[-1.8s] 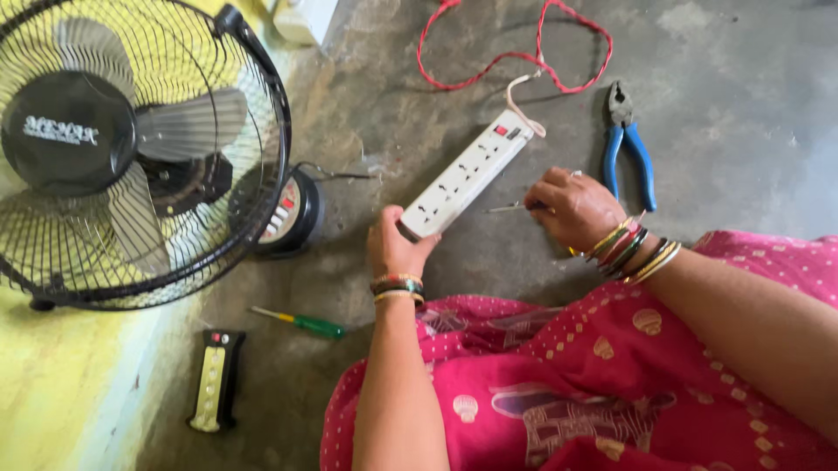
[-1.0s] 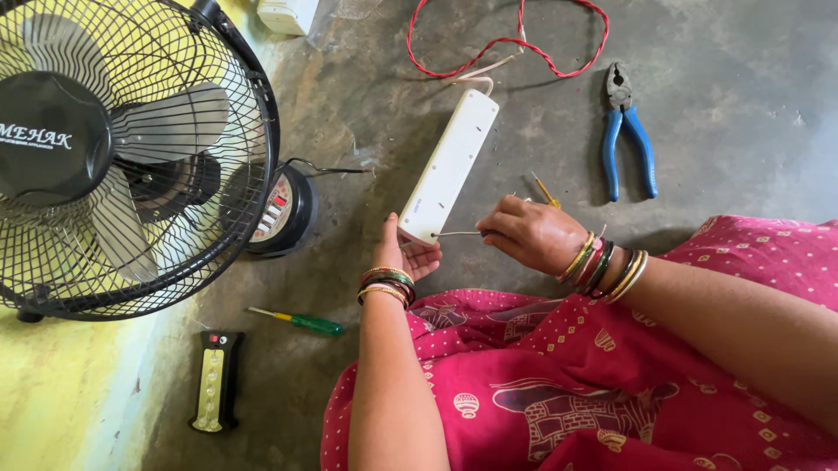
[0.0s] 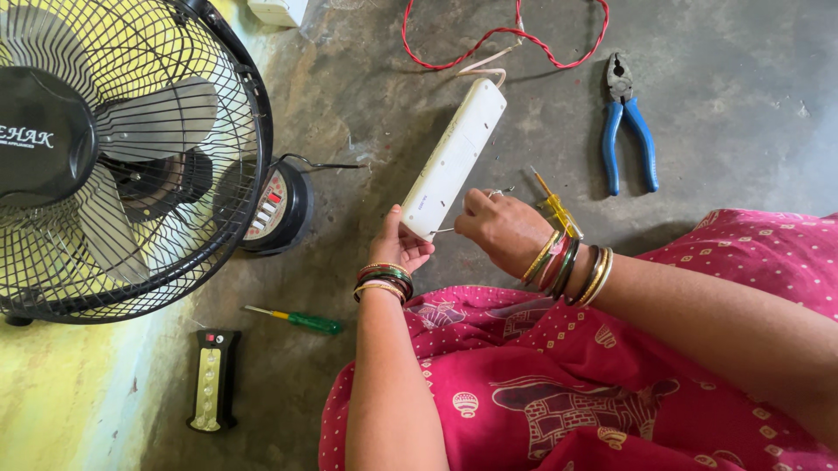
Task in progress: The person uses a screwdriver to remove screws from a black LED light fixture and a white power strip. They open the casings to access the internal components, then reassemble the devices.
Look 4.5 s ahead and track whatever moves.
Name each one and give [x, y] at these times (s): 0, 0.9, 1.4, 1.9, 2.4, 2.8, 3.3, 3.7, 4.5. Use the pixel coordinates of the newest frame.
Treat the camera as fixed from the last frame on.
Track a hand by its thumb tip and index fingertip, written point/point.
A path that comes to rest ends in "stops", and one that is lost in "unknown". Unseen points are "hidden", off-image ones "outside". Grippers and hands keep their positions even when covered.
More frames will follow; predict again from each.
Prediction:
white power strip: [453, 160] [452, 156] [454, 154] [456, 150] [457, 148] [457, 148] [458, 146] [457, 147] [471, 159]
screwdriver with dark blue handle: [458, 230] [458, 225] [465, 221] [464, 219] [465, 216] [467, 209] [467, 213] [467, 212] [505, 185]
left hand: [394, 205]/[420, 224] [390, 202]/[414, 222] [391, 199]/[414, 221] [388, 196]/[412, 220] [391, 194]/[415, 218] [389, 193]/[413, 214] [390, 193]/[412, 215] [390, 192]/[412, 214] [430, 222]/[395, 209]
right hand: [481, 235]/[467, 228] [480, 233]/[461, 223] [490, 224]/[479, 223] [486, 224]/[473, 214] [486, 220]/[473, 209] [481, 212]/[476, 204] [471, 218]/[480, 210] [479, 218]/[473, 207] [511, 192]/[510, 179]

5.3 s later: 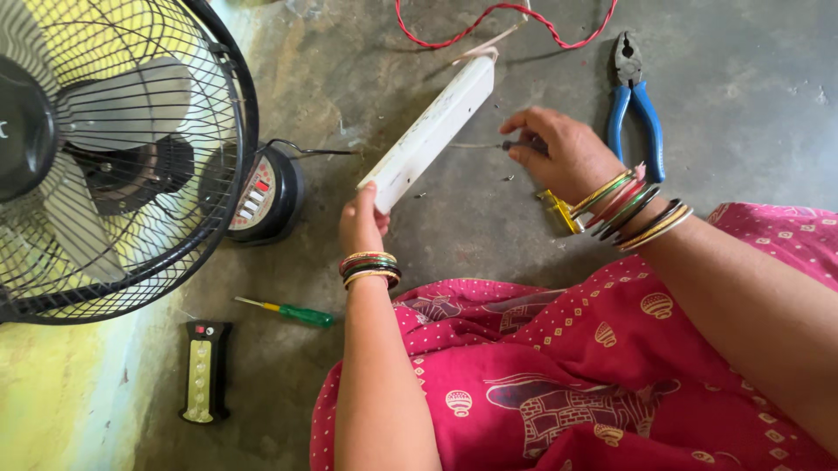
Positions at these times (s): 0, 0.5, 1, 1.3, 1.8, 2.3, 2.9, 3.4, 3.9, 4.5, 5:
white power strip: [429, 133] [389, 131] [386, 129] [395, 137] [403, 164] [412, 191] [412, 191] [401, 150] [415, 138] [435, 127] [407, 140]
screwdriver with dark blue handle: [500, 145] [437, 199] [427, 198] [500, 166] [531, 166] [623, 167] [633, 115] [543, 137] [515, 152] [529, 154] [536, 163]
left hand: [370, 183]/[380, 196] [338, 184]/[363, 199] [337, 184]/[363, 196] [346, 191]/[380, 205] [363, 212]/[378, 214] [325, 269]/[347, 260] [322, 232]/[343, 227] [408, 204]/[336, 176] [388, 199]/[361, 166] [403, 203]/[356, 161] [415, 232]/[338, 178]
right hand: [516, 157]/[507, 136] [456, 227]/[430, 206] [451, 214]/[444, 208] [522, 188]/[521, 181] [554, 201]/[542, 191] [658, 208]/[630, 153] [660, 168]/[657, 80] [565, 151]/[547, 121] [547, 170]/[525, 153] [564, 174]/[534, 147] [575, 176]/[550, 146]

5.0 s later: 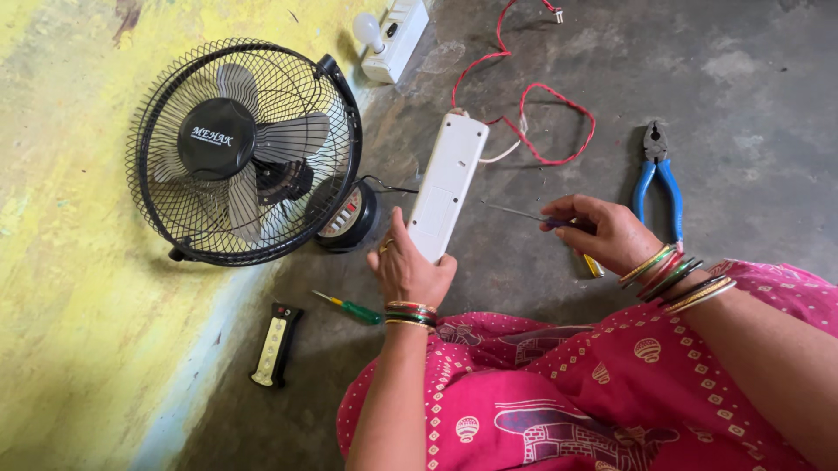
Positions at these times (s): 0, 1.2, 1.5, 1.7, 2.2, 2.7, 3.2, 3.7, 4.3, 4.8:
white power strip: [445, 190] [457, 233] [455, 232] [457, 234] [465, 237] [463, 239] [465, 236] [461, 236] stops
screwdriver with dark blue handle: [537, 218] [508, 225] [513, 229] [512, 229] [510, 233] [507, 235] [515, 238] [506, 232] stops
left hand: [443, 257]/[396, 208] [457, 238]/[449, 227] [455, 238]/[447, 225] [457, 241]/[450, 227] [468, 243]/[456, 230] [471, 246]/[456, 235] [470, 249]/[452, 230] [468, 250]/[447, 233] stops
right hand: [564, 231]/[549, 208] [525, 239]/[513, 218] [526, 240]/[520, 226] [522, 241]/[518, 228] [512, 242]/[514, 233] [526, 253]/[514, 239] [514, 244]/[530, 240] [522, 238]/[516, 230] [511, 236]/[515, 232] [510, 234]/[512, 222]

